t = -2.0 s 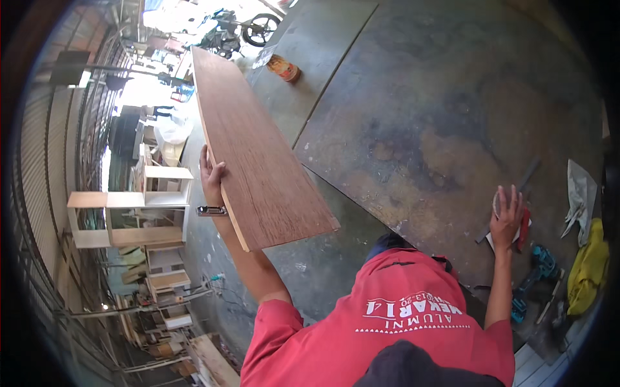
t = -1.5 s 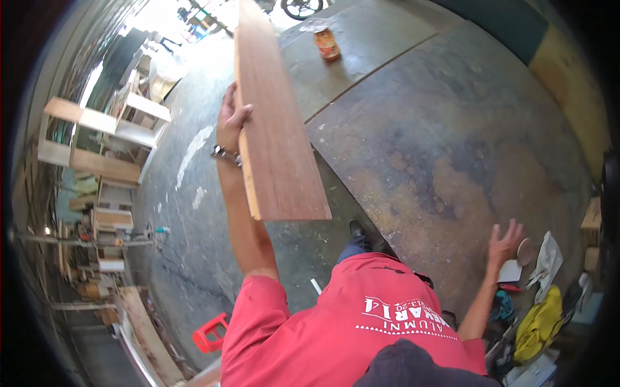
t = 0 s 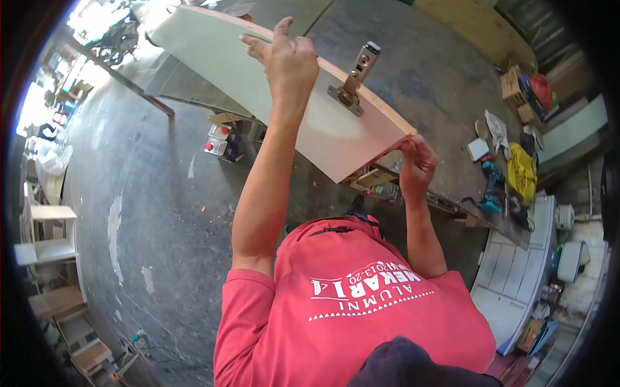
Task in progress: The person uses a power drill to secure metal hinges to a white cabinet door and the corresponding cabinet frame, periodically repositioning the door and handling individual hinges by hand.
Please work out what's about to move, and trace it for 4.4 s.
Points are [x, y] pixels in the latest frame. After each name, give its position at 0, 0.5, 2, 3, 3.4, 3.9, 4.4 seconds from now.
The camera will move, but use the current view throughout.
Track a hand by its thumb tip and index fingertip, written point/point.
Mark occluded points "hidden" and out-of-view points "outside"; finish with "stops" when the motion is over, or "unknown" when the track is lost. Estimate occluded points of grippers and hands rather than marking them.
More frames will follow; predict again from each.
white cabinet door with plywood back: [262, 89] [270, 97] [279, 67] [270, 72] [251, 69] [262, 69] [264, 75]
metal concealed cabinet hinge: [355, 80] [280, 93] [424, 66] [419, 91] [414, 123] [439, 173] [499, 247]
left hand: [301, 40]/[288, 21] [279, 47]/[278, 28] [329, 30]/[319, 15] [314, 37]/[306, 23] [312, 44]/[275, 20] [213, 79]/[197, 81] [198, 72]/[212, 72]
right hand: [403, 141]/[395, 138] [354, 179]/[354, 176] [387, 56]/[393, 44] [359, 103]/[376, 85] [378, 148]/[418, 113] [419, 176]/[417, 160] [450, 200]/[461, 182]

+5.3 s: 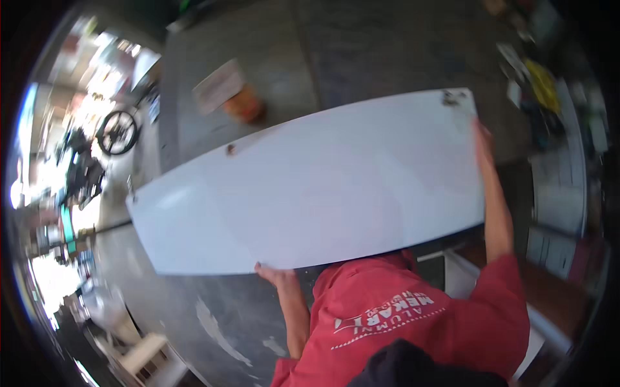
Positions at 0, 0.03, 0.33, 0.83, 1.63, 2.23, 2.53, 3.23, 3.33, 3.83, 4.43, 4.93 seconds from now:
white cabinet door with plywood back: [320, 189] [317, 186] [330, 179] [357, 171] stops
metal concealed cabinet hinge: [452, 98] [450, 98] [424, 88] stops
teal cordless drill: [542, 135] [542, 135] [542, 135] [542, 135] [542, 135] [542, 135] [542, 135] [533, 117] [539, 119] [543, 112] [488, 81] [478, 78]
left hand: [257, 261]/[264, 244] [258, 257]/[265, 241] [258, 247]/[263, 237] [266, 268]/[269, 263] [348, 295]/[347, 292] [373, 282]/[369, 280] [375, 265]/[369, 263] [416, 255]/[414, 251] [409, 257]/[406, 255] [396, 225]/[386, 226] [433, 129]/[425, 120] [430, 100]/[422, 94]
right hand: [476, 119]/[470, 123] [475, 117]/[469, 125] [476, 116]/[485, 109] [370, 227]/[369, 199] [485, 173]/[491, 165] [512, 154]/[508, 155] [521, 117]/[523, 114] [522, 114]/[530, 112] [527, 114]/[532, 115] [520, 105]/[522, 112] [461, 84]/[464, 85] [455, 81]/[457, 79]

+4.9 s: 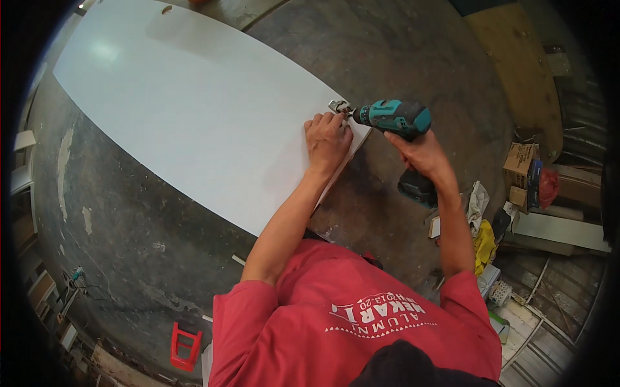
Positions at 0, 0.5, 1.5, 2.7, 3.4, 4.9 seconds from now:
teal cordless drill: [402, 134] [403, 132] [415, 123] [398, 209] [401, 114] [382, 91]
left hand: [346, 129]/[344, 116] [349, 101]/[366, 103] [369, 95]/[376, 99] [381, 154]/[383, 161] [358, 146]/[348, 120] [338, 109]/[338, 98]
right hand: [388, 135]/[395, 139] [387, 134]/[392, 132] [401, 132]/[404, 128] [383, 215]/[387, 205] [387, 120]/[393, 122] [373, 105]/[379, 101]

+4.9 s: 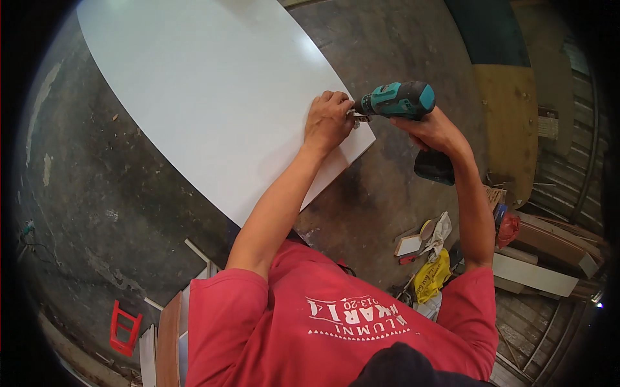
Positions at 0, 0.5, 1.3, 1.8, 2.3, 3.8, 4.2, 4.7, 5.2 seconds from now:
teal cordless drill: [407, 112] [440, 134] [414, 147] [416, 143] [416, 142] [415, 139] [412, 123] [410, 118] [406, 117]
right hand: [394, 122]/[397, 119] [425, 139]/[427, 139] [402, 149]/[406, 153] [402, 146]/[405, 147] [402, 146]/[407, 150] [401, 140]/[402, 138] [399, 127]/[404, 133] [398, 125]/[401, 126] [396, 128]/[400, 126]

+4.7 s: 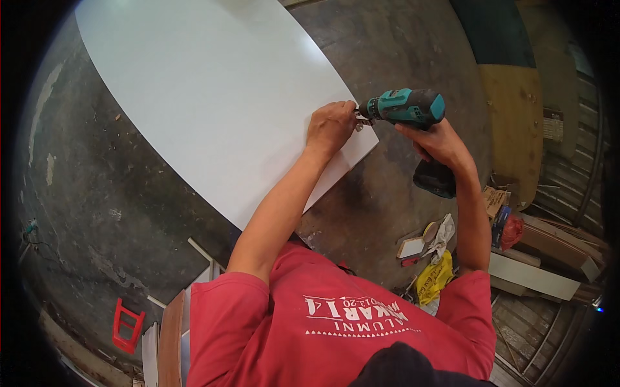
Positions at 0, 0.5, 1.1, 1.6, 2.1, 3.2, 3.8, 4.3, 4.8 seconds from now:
metal concealed cabinet hinge: [361, 122] [361, 122] [361, 122] [361, 122] [336, 124] hidden hidden [51, 320] [109, 369]
teal cordless drill: [412, 120] [408, 119] [412, 190] [389, 209] stops
left hand: [351, 115]/[351, 111] [352, 113]/[352, 111] [286, 103]/[291, 112] [160, 249]/[165, 258] [82, 226]/[84, 231] unknown
right hand: [399, 128]/[404, 128] [397, 130]/[402, 128] [408, 190]/[419, 178] [365, 145]/[383, 132] [348, 115]/[338, 117] unknown

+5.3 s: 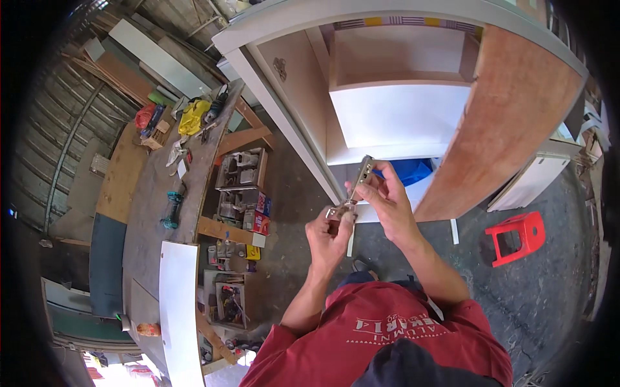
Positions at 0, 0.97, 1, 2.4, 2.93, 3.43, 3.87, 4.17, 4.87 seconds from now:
metal concealed cabinet hinge: [353, 192] [277, 83] [276, 83] [267, 95] [276, 81] [277, 84] [277, 84] [277, 84] hidden
left hand: [348, 215]/[348, 211] [274, 107]/[268, 111] [273, 106]/[268, 110] [281, 92]/[256, 100] [279, 88]/[256, 93] [307, 226]/[304, 221] [303, 243]/[294, 233] [277, 303]/[269, 295] [279, 343]/[276, 339]
right hand: [359, 185]/[363, 166] [285, 84]/[284, 69] [284, 84]/[283, 69] [283, 81]/[284, 86] [288, 58]/[283, 64] [321, 216]/[320, 226] [294, 246]/[293, 259] [305, 270]/[314, 269] [310, 274]/[316, 270]

